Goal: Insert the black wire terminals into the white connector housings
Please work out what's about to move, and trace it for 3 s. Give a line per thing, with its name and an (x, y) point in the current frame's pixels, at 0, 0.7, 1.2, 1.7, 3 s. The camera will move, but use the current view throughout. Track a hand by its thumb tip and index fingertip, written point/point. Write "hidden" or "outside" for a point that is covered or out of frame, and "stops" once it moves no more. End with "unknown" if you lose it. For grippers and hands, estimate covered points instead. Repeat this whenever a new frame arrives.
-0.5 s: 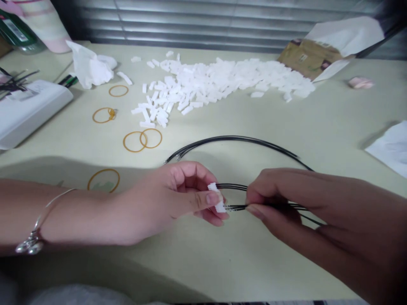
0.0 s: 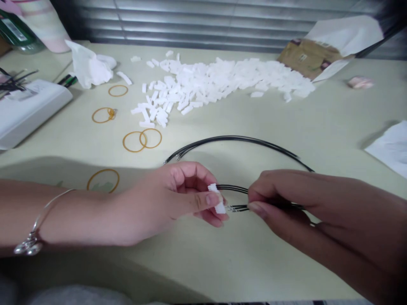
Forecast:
bunch of black wires: (296, 208) (293, 209) (290, 210) (271, 205) (267, 205)

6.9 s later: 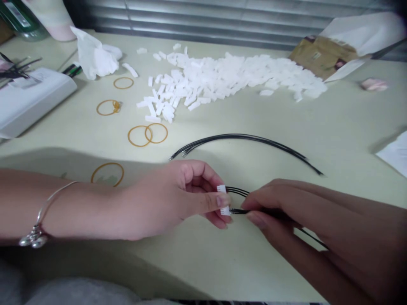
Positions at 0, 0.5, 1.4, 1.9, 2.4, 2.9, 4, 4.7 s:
white connector housing with black wires: (223, 200) (224, 203) (223, 200) (223, 202) (222, 200) (221, 200) (226, 210) (234, 248)
bunch of black wires: hidden (271, 215) (280, 214) (287, 219) (282, 210) (282, 212) (280, 218) (277, 245)
bunch of black wires: (253, 137) (253, 137) (253, 137) (253, 137) (253, 137) (253, 137) (253, 137) (268, 143)
left hand: (234, 198)/(225, 197) (237, 200)/(222, 199) (235, 197)/(223, 198) (236, 200)/(221, 201) (243, 199)/(221, 198) (236, 199)/(221, 198) (237, 212)/(221, 208) (242, 255)/(228, 241)

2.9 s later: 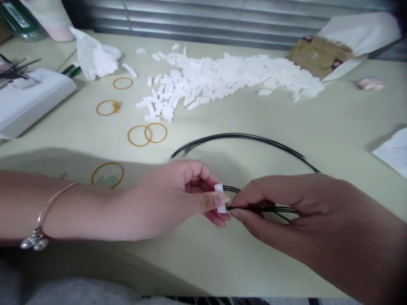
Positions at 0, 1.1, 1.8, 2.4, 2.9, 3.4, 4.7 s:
white connector housing with black wires: (220, 198) (225, 208) (232, 244) (226, 220) (224, 197) (224, 205) (225, 207)
bunch of black wires: (279, 209) (276, 215) (274, 240) (285, 225) (252, 204) (252, 211) (251, 215)
bunch of black wires: (251, 136) (251, 136) (266, 142) (283, 168) (304, 201) (290, 195) (292, 200)
left hand: (235, 197)/(219, 196) (236, 209)/(220, 206) (239, 250)/(226, 238) (238, 221)/(220, 212) (234, 194)/(220, 189) (233, 205)/(222, 202) (233, 208)/(224, 205)
right hand: (236, 208)/(229, 226) (245, 214)/(246, 221) (198, 146)/(191, 149) unknown

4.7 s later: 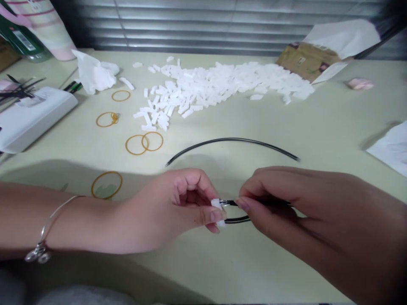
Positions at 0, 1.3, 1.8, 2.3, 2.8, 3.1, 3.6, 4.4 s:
white connector housing with black wires: (218, 213) (216, 214) (216, 217) (215, 216) (219, 206) (221, 222) (220, 228) (221, 215)
bunch of black wires: (243, 219) (241, 223) (241, 227) (236, 224) (247, 219) (248, 230) (243, 237) (253, 224)
bunch of black wires: (280, 203) (277, 209) (278, 208) (271, 209) (274, 201) (275, 210) (272, 217) (285, 207)
left hand: (226, 213)/(217, 210) (224, 213)/(216, 211) (225, 216)/(216, 214) (224, 215)/(213, 212) (229, 202)/(222, 207) (231, 221)/(216, 217) (230, 229)/(219, 227) (229, 215)/(225, 214)
right hand: (243, 196)/(256, 221) (237, 200)/(244, 225) (236, 201)/(247, 227) (229, 200)/(235, 224) (233, 194)/(241, 217) (236, 199)/(239, 227) (225, 208)/(232, 232) (246, 198)/(258, 224)

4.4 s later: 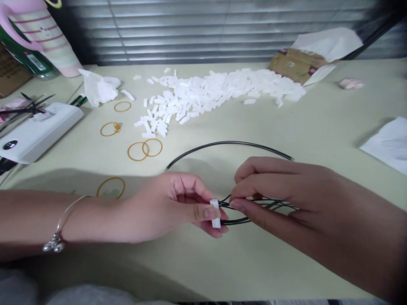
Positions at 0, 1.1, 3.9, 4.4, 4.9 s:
white connector housing with black wires: (215, 213) (212, 213) (208, 189) stops
bunch of black wires: (244, 220) (235, 223) (227, 195) stops
bunch of black wires: (270, 202) (262, 209) (227, 182) stops
bunch of black wires: (229, 142) (229, 142) hidden hidden (264, 198)
left hand: (222, 213)/(219, 212) (227, 214)/(220, 214) (213, 185)/(208, 185) stops
right hand: (237, 197)/(250, 220) (229, 204)/(245, 234) unknown

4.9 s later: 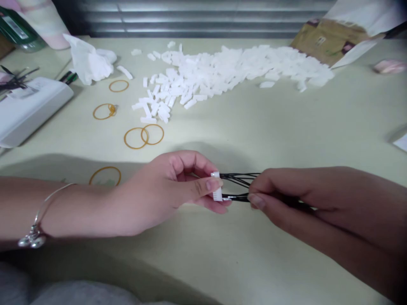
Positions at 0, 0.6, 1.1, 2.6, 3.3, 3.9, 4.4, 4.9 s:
bunch of black wires: (240, 196) (239, 192) (240, 192) (233, 197) (234, 193) (231, 189) stops
right hand: (250, 194)/(263, 218) (253, 190)/(257, 208) (253, 190)/(252, 204) (248, 195)/(256, 218) (246, 192)/(253, 221) (241, 189)/(242, 209) (256, 186)/(254, 217) (252, 184)/(252, 215)

